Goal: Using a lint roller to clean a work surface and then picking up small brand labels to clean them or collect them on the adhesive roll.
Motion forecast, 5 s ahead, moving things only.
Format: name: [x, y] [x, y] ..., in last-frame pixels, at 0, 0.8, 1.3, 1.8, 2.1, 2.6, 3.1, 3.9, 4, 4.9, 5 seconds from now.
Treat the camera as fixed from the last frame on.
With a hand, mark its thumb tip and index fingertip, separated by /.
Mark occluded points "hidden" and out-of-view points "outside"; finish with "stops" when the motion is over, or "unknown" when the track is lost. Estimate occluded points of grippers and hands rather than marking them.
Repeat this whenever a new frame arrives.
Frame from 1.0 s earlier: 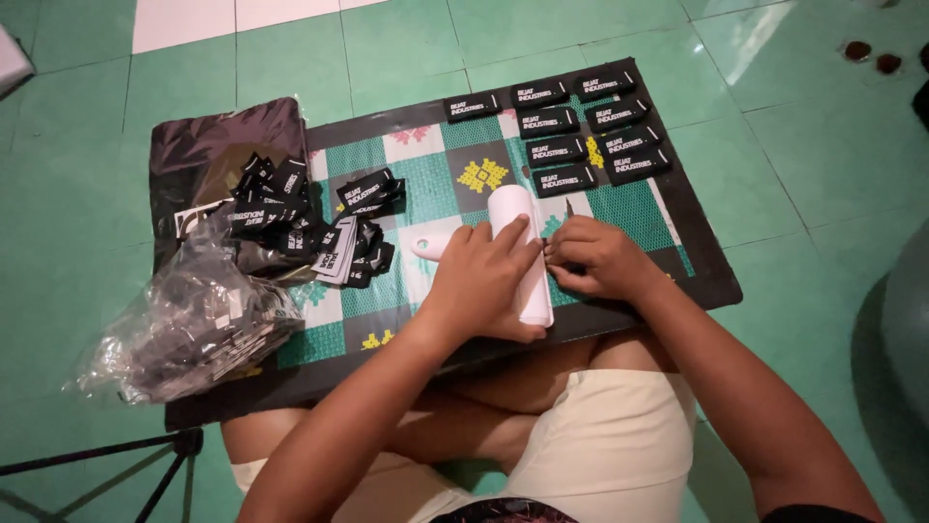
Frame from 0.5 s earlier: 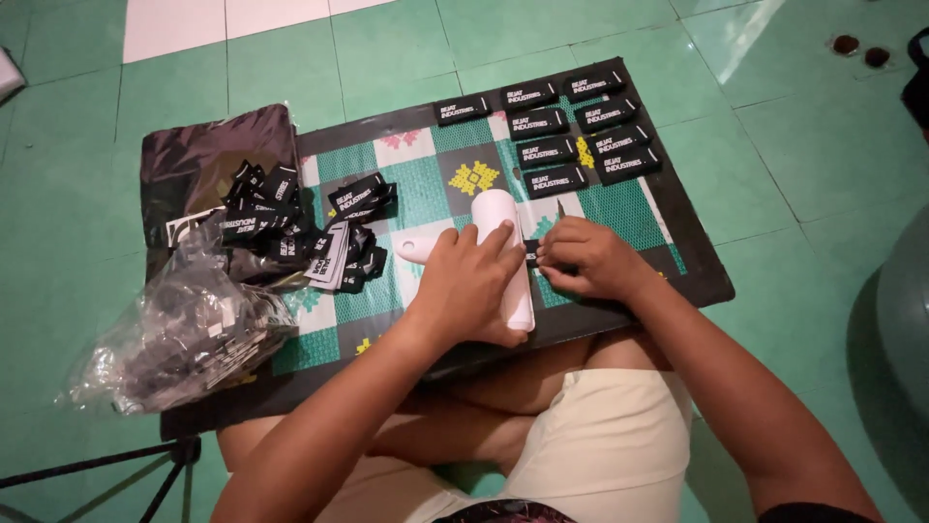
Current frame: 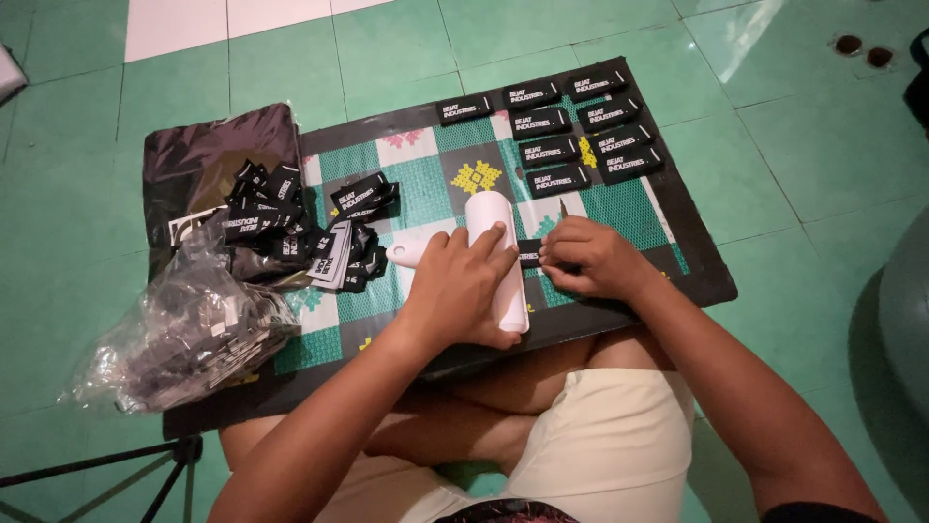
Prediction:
white lint roller: [495, 261] [487, 262] [455, 263] [509, 254] [495, 258] [490, 259] [454, 260] [514, 254] [510, 254] [472, 258] [464, 259]
left hand: [513, 340]/[514, 251] [506, 339]/[506, 253] [480, 339]/[470, 249] [534, 333]/[529, 241] [514, 336]/[516, 247] [506, 335]/[511, 247] [478, 336]/[472, 248] [540, 332]/[532, 240] [534, 332]/[529, 241] [496, 333]/[494, 247] [486, 335]/[485, 247]

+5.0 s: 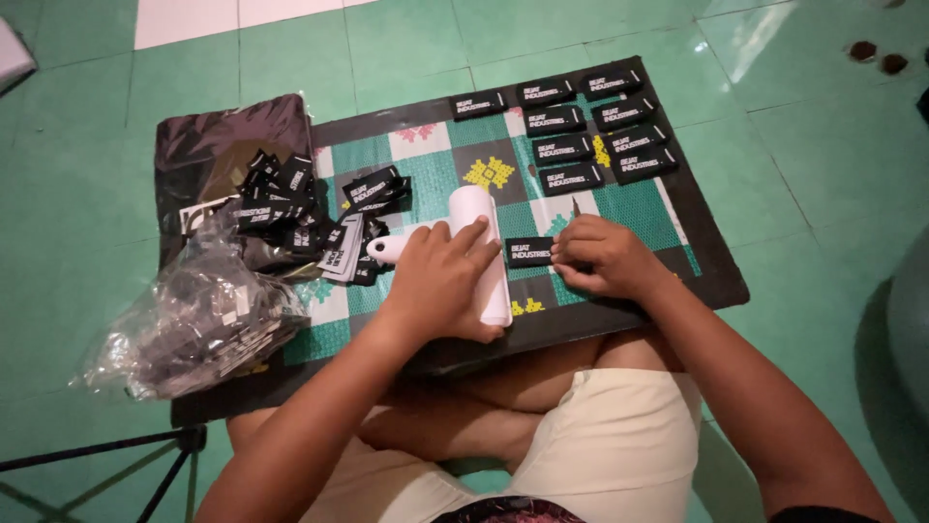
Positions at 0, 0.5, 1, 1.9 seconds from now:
white lint roller: [476, 256] [511, 252] [512, 251] [480, 254]
left hand: [496, 333]/[498, 244] [534, 337]/[531, 239] [534, 326]/[532, 241] [500, 335]/[500, 240]

